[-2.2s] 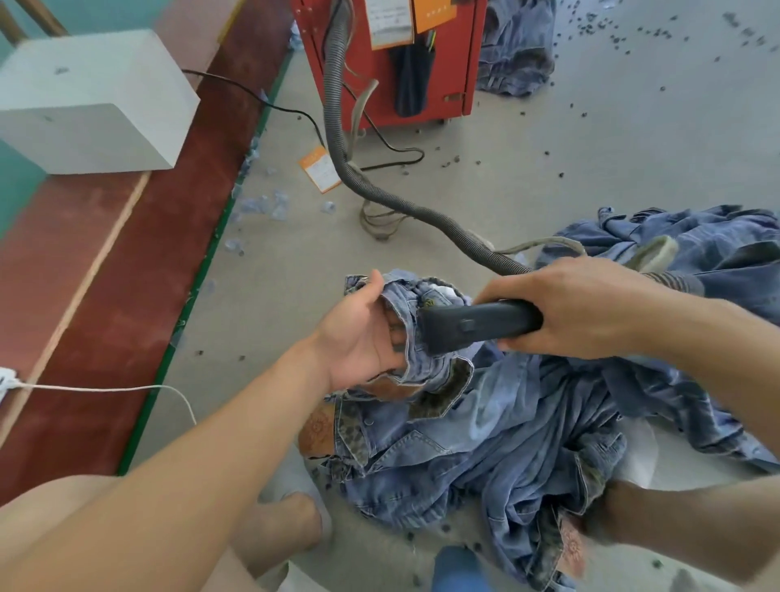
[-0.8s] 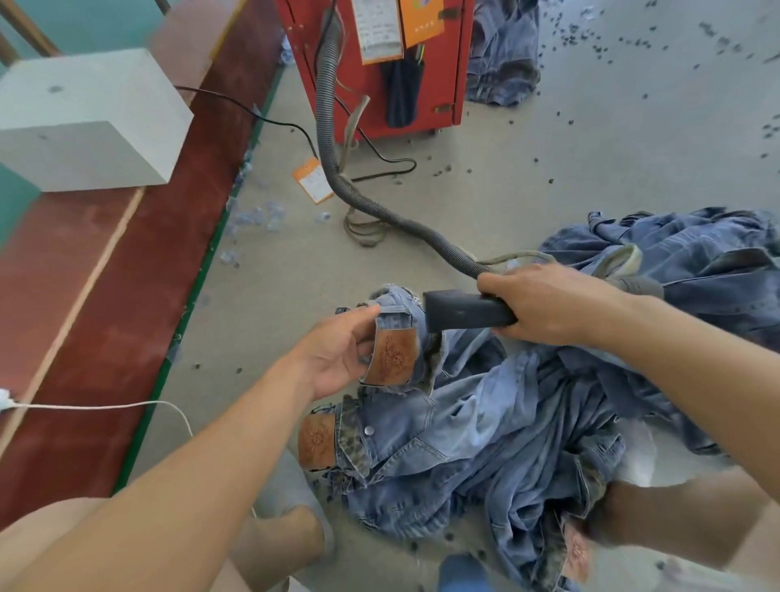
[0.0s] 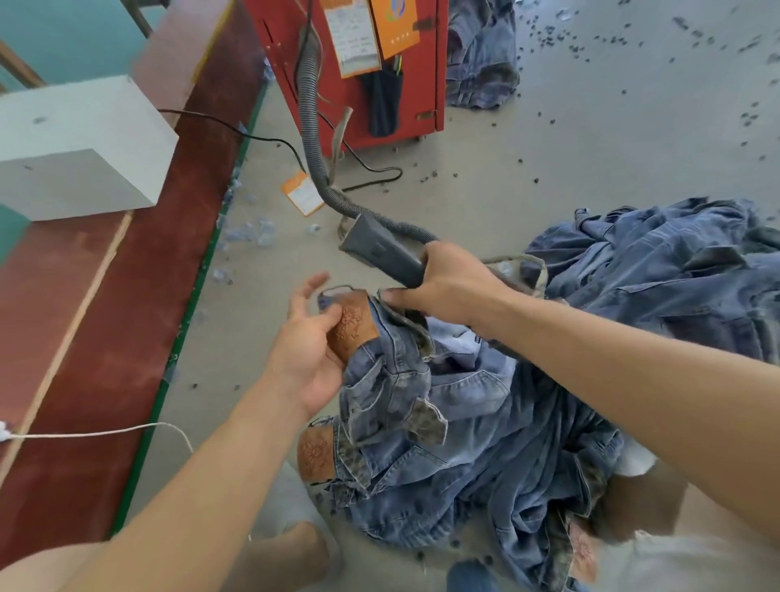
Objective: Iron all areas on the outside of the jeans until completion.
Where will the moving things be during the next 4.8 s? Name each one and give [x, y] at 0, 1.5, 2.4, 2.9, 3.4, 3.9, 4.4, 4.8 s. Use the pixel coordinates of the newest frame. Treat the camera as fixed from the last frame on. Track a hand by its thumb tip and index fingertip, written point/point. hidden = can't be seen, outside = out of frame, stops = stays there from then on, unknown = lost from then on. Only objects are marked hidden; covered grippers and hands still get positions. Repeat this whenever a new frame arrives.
black handheld tool on a gray hose: [402, 262] [487, 316] [496, 255] [499, 266] [483, 257] [491, 291] [493, 295] [481, 314]
blue jeans with camouflage trim: [445, 372] [454, 362] [467, 350] [470, 356] [458, 351] [442, 337] [442, 336] [446, 359]
left hand: [338, 305]/[337, 276] [348, 305]/[364, 300] [384, 311]/[397, 311] [385, 331]/[403, 335] [391, 351]/[383, 350] [365, 319]/[337, 315] [362, 322]/[366, 331] [357, 323]/[371, 334]
right hand: [379, 294]/[418, 285] [481, 340]/[473, 311] [482, 281]/[501, 274] [491, 292]/[508, 288] [473, 282]/[472, 249] [486, 308]/[480, 279] [489, 315]/[482, 282] [482, 330]/[467, 302]

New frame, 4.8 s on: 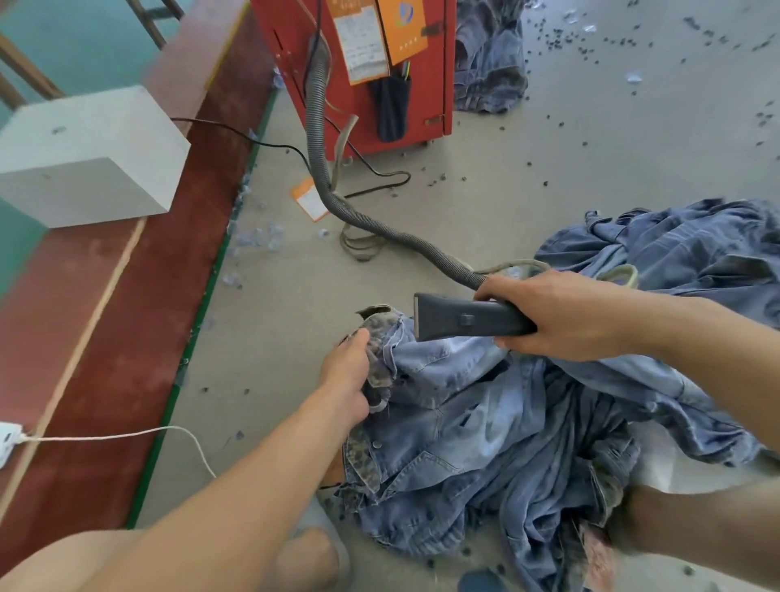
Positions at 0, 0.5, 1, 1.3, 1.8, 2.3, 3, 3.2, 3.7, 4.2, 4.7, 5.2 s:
black handheld tool on a gray hose: [494, 319] [491, 303] [488, 272] [475, 269] [468, 318] [487, 292] [494, 286] [486, 330] [488, 287] [480, 296] [467, 313] [471, 276]
blue jeans with camouflage trim: [457, 364] [454, 350] [461, 346] [460, 347] [469, 373] [471, 360] [464, 365] [462, 379] [466, 357] [470, 357] [464, 376] [458, 348]
left hand: [367, 327]/[381, 338] [341, 303]/[377, 296] [350, 310]/[387, 304] [365, 306]/[398, 307] [362, 317]/[390, 307] [369, 310]/[382, 315] [379, 336]/[385, 332] [376, 318]/[391, 310] [397, 323]/[415, 303] [416, 346]/[427, 310] [388, 325]/[404, 303] [364, 309]/[387, 298]
right hand: [494, 334]/[479, 306] [481, 332]/[488, 299] [475, 296]/[496, 293] [460, 297]/[472, 287] [460, 338]/[468, 326] [477, 315]/[477, 301] [484, 310]/[485, 293] [482, 350]/[475, 333] [479, 315]/[483, 301] [474, 318]/[481, 310] [461, 335]/[471, 324] [466, 297]/[468, 285]

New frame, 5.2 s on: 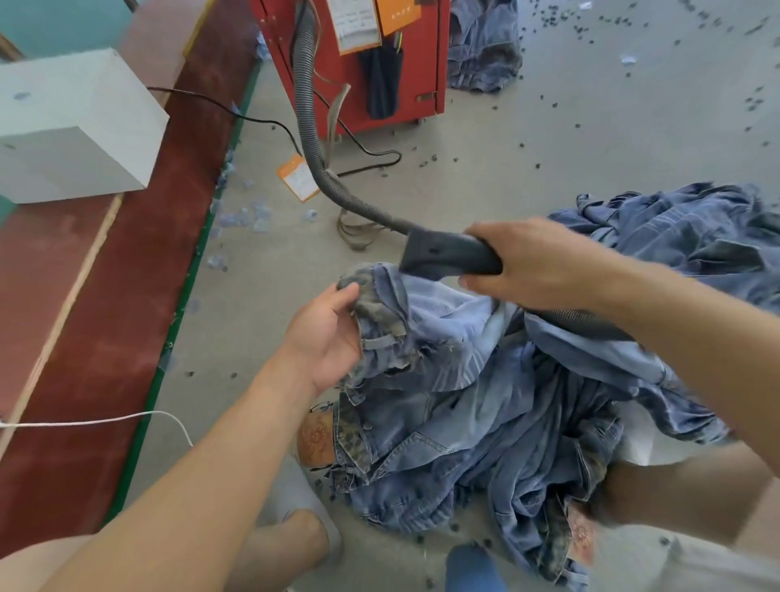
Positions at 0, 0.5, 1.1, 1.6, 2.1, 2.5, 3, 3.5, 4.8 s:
black handheld tool on a gray hose: [467, 255] [460, 320] [444, 299] [447, 306] [437, 312] [456, 233] [427, 189] [501, 141] [487, 207]
blue jeans with camouflage trim: [451, 330] [424, 349] [423, 346] [428, 349] [428, 354] [434, 337] [446, 320] [443, 293] [445, 338]
left hand: [355, 290]/[379, 279] [318, 275]/[342, 268] [311, 263]/[341, 260] [310, 246]/[349, 246] [312, 242]/[351, 251] [309, 239]/[388, 261] [356, 233]/[367, 246] [397, 296]/[408, 273] [389, 319]/[413, 247]
right hand: [461, 277]/[463, 265] [473, 330]/[454, 305] [446, 314]/[427, 283] [442, 326]/[438, 298] [431, 332]/[424, 306] [441, 264]/[471, 249] [430, 231]/[441, 220] [472, 173]/[504, 157] [466, 240]/[477, 227]

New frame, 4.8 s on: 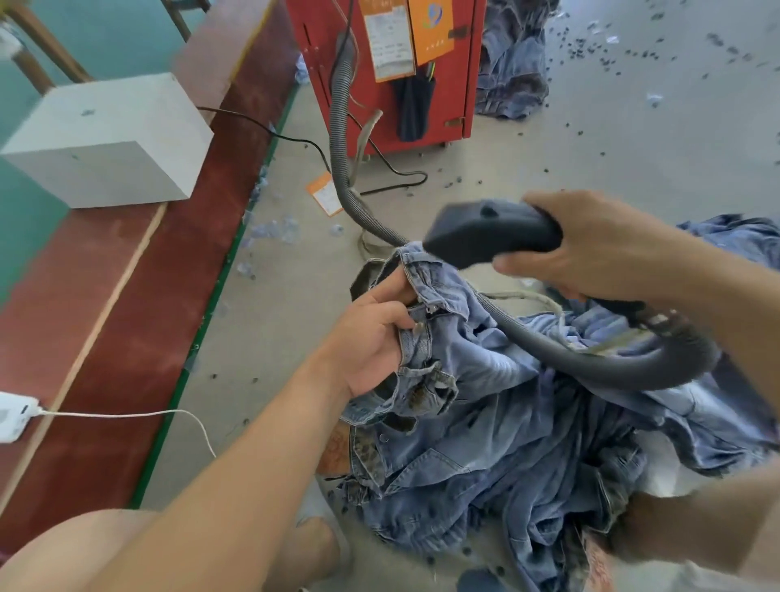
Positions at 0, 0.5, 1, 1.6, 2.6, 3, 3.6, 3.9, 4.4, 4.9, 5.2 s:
black handheld tool on a gray hose: [518, 229] [513, 251] [490, 272] [476, 239] [522, 285] [527, 267] [511, 301] [468, 341] [476, 320] [498, 327] [460, 298]
blue jeans with camouflage trim: [469, 354] [477, 350] [483, 354] [480, 353] [479, 329] [483, 325] [470, 363] [462, 392] [477, 378] [475, 372] [480, 366]
left hand: [415, 332]/[442, 264] [408, 329]/[437, 268] [411, 331]/[451, 284] [397, 285]/[423, 287] [355, 274]/[413, 276] [364, 268]/[425, 276] [391, 281]/[443, 316] [371, 275]/[451, 314] [391, 286]/[432, 289] [384, 325]/[406, 317] [386, 297]/[413, 318]
right hand: [496, 260]/[508, 248] [500, 279]/[511, 263] [485, 293]/[483, 274] [469, 264]/[466, 235] [531, 293]/[513, 275] [531, 285]/[513, 264] [509, 326]/[487, 298] [461, 362]/[449, 338] [473, 341]/[459, 317] [496, 345]/[477, 322] [456, 322]/[443, 292]

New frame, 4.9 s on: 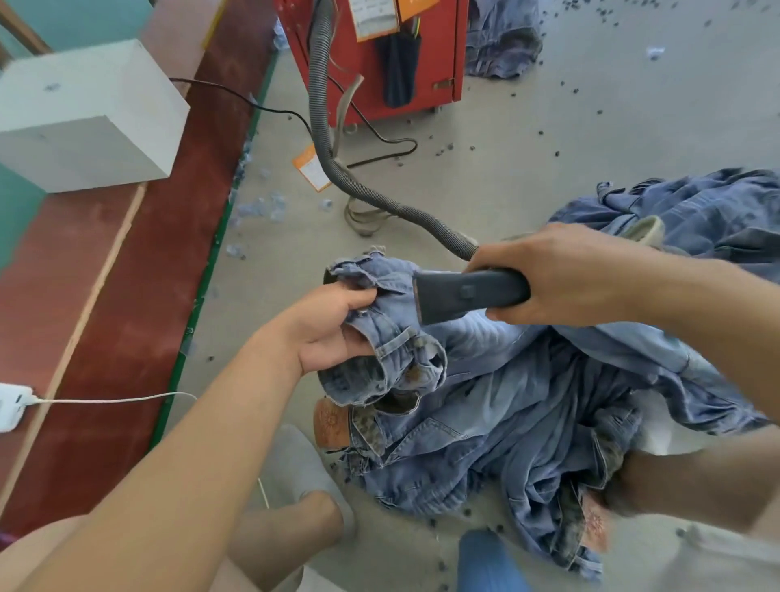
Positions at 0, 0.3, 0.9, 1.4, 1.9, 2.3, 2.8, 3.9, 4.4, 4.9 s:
black handheld tool on a gray hose: [490, 290] [450, 262] [501, 290] [480, 308] [484, 306] [487, 307] [482, 309] [431, 301] [470, 294] [477, 253]
blue jeans with camouflage trim: [469, 339] [474, 333] [454, 337] [437, 345] [443, 343] [448, 344] [433, 336] [436, 337] [437, 332] [452, 317]
left hand: [375, 296]/[398, 287] [375, 267]/[404, 288] [388, 322]/[364, 328] [398, 333]/[357, 355] [414, 358]/[362, 380] [406, 367]/[370, 382] [387, 340]/[379, 339] [372, 313]/[370, 316] stops
right hand: [488, 309]/[469, 286] [446, 287]/[432, 257] [505, 300]/[481, 277] [485, 308]/[466, 292] [496, 291]/[476, 287] [501, 287]/[481, 290] [498, 298]/[480, 292] [439, 309]/[416, 295] [482, 298]/[456, 289] [484, 271]/[466, 251]

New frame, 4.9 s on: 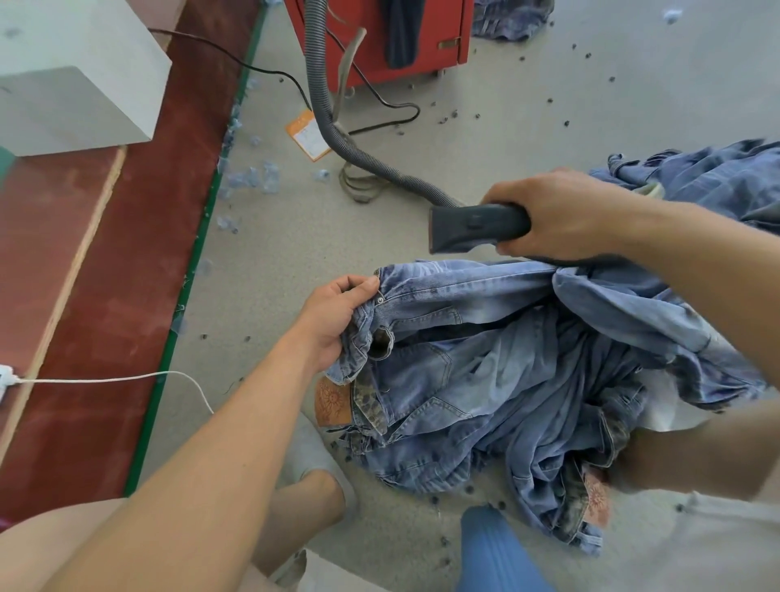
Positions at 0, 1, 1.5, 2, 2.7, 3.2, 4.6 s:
black handheld tool on a gray hose: [495, 223] [455, 230] [437, 233] [458, 195] [482, 248] [468, 267] [511, 276]
blue jeans with camouflage trim: [463, 293] [461, 298] [462, 301] [464, 285] [462, 312] [466, 313] [454, 310]
left hand: [379, 284]/[375, 288] [365, 287]/[382, 281] [339, 220]/[402, 233] [375, 257]/[391, 259] [377, 330]/[367, 345] [351, 218]/[431, 267] [372, 220]/[383, 221]
right hand: [501, 243]/[482, 222] [443, 261]/[434, 228] [430, 256]/[428, 234] [449, 223]/[448, 198] [478, 267]/[468, 241] [469, 283]/[455, 263] [510, 289]/[489, 262]

